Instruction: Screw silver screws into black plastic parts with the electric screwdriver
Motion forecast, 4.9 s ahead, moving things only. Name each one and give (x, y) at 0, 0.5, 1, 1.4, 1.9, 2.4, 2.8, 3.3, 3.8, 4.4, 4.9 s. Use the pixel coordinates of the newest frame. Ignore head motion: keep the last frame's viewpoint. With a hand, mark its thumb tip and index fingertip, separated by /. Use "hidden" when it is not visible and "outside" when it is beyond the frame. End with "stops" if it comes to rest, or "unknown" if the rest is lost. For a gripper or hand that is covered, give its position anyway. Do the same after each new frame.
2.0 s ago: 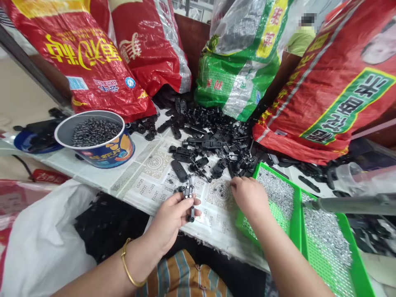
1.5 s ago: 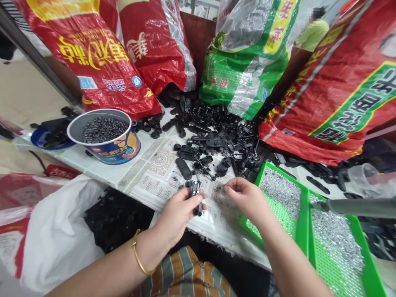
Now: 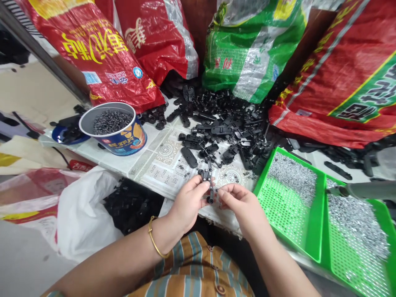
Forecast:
black plastic linkage with round knobs: (208, 181) (209, 183) (210, 184) (211, 184) (226, 188) (231, 197) (236, 200) (234, 197) (230, 200) (227, 198) (223, 192)
black plastic housing shell: hidden hidden hidden hidden hidden hidden hidden (206, 174) (215, 188) stops
left hand: (211, 182)/(212, 182) (213, 185)/(213, 185) (216, 185)/(216, 184) (216, 192)/(217, 188) (224, 202)/(231, 197) (191, 115)/(186, 114) (186, 119)/(181, 106) (208, 164)/(213, 164) (220, 180)/(222, 178) (220, 188)/(222, 177) (219, 181)/(225, 178)
right hand: (219, 190)/(221, 196) (215, 190)/(220, 196) (217, 190)/(221, 194) (216, 192)/(221, 196) (228, 178)/(218, 175) (231, 183)/(229, 184) (235, 190)/(233, 192) (235, 184)/(228, 184) (229, 185)/(222, 185) (224, 185)/(222, 190) (221, 189)/(227, 193)

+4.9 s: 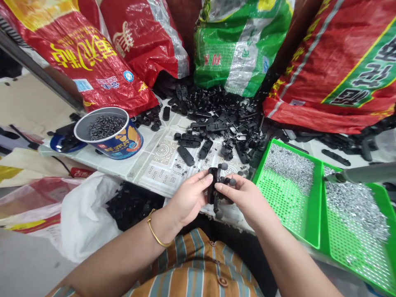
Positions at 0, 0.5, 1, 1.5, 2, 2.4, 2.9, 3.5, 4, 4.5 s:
black plastic housing shell: (211, 185) (212, 182) (213, 180) (214, 181) (216, 180) (217, 179) (220, 179) (211, 171) stops
left hand: (214, 177)/(220, 173) (215, 174)/(217, 174) (215, 172)/(220, 173) (216, 172)/(221, 172) (220, 172)/(223, 170) (219, 170)/(223, 172) (230, 185)/(230, 173) (222, 181)/(219, 164) (223, 184)/(216, 165) (222, 179)/(218, 164)
right hand: (216, 184)/(223, 187) (218, 180)/(225, 187) (219, 179)/(227, 188) (221, 180)/(229, 187) (224, 179)/(233, 189) (226, 179)/(233, 189) (227, 180)/(236, 188) (224, 192)/(226, 191) (218, 192)/(222, 188) (217, 192)/(221, 187)

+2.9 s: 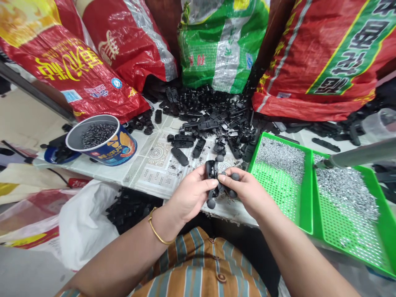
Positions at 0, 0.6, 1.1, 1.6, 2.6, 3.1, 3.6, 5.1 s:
black plastic linkage with round knobs: (217, 183) (214, 177) (215, 179) (214, 176) (213, 183) (212, 183) (208, 184) (197, 184)
black plastic housing shell: (210, 175) (202, 169) (202, 172) (203, 170) (209, 178) (207, 178) (204, 179) hidden
left hand: (220, 180)/(220, 168) (213, 177)/(209, 161) (214, 180)/(206, 162) (213, 176)/(208, 161) (216, 182)/(218, 168) (213, 186)/(208, 165) (209, 185)/(205, 166) (201, 182)/(194, 168)
right hand: (217, 176)/(228, 183) (216, 187)/(219, 186) (211, 189)/(215, 184) (210, 188)/(215, 183) (212, 176)/(219, 179) (211, 176)/(211, 166) (209, 177)/(215, 172) (251, 139)/(261, 129)

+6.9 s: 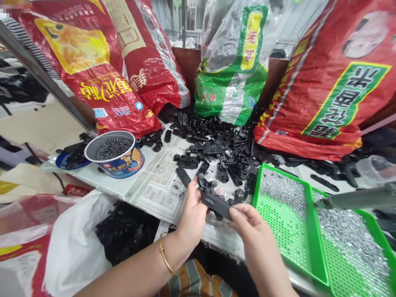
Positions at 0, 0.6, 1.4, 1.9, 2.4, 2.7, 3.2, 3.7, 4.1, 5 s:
black plastic linkage with round knobs: (206, 191) (207, 196) (214, 198) (214, 201) (222, 209) (224, 212) (227, 214) (228, 218) (231, 223) (245, 232)
gray electric screwdriver: (365, 199) (365, 199) (365, 199) (365, 199) (365, 199) (365, 199) (365, 199) (365, 199) (365, 199) outside
left hand: (213, 195)/(203, 177) (206, 193)/(200, 183) (208, 196)/(207, 189) (210, 191)/(209, 192) (204, 195)/(210, 194) (214, 216)/(213, 215) (219, 221)/(216, 222) (216, 223)/(216, 222) (220, 226)/(219, 216) (249, 226)/(244, 227)
right hand: (233, 210)/(235, 212) (221, 201)/(223, 205) (229, 201)/(225, 201) (233, 215)/(227, 201) (236, 220)/(237, 213) (234, 221)/(237, 214) (239, 222)/(239, 218) (240, 227)/(242, 221) (245, 230)/(247, 229) (359, 196)/outside

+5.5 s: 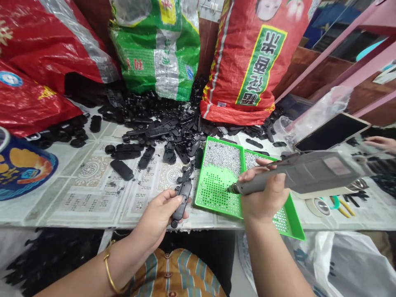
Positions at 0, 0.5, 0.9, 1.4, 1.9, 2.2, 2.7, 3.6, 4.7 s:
gray electric screwdriver: (300, 175) (265, 151) (261, 151) (256, 173) (230, 172) (215, 173) (210, 178) (193, 185) (275, 164)
right hand: (279, 171)/(261, 162) (256, 152)/(245, 149) (252, 152)/(242, 149) (274, 164)/(242, 159) (242, 170)/(216, 164) (230, 175)/(209, 174) (230, 178)/(207, 173) (218, 188)/(200, 180) (276, 165)/(249, 153)

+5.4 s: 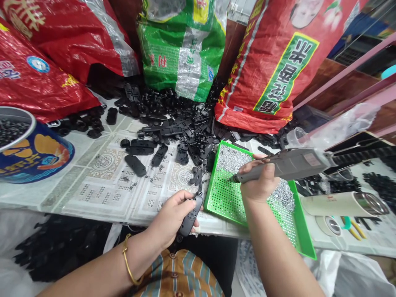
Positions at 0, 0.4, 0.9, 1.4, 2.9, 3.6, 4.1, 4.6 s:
black plastic linkage with round knobs: (189, 217) (193, 215) (192, 216) (193, 217) (219, 190) (208, 214) (209, 212) (206, 202)
gray electric screwdriver: (286, 166) (311, 179) (286, 189) (279, 196) (286, 183) (298, 170) (284, 162) (314, 200)
left hand: (197, 201)/(195, 203) (199, 204)/(195, 201) (198, 205)/(194, 201) (199, 206)/(197, 201) (208, 207)/(207, 199) (196, 217)/(195, 222) (199, 216)/(196, 220) (201, 207)/(199, 210)
right hand: (271, 165)/(257, 159) (305, 177)/(271, 163) (284, 190)/(245, 175) (271, 198)/(239, 189) (239, 181)/(249, 168) (286, 167)/(268, 160) (270, 159)/(257, 156) (378, 204)/(291, 176)

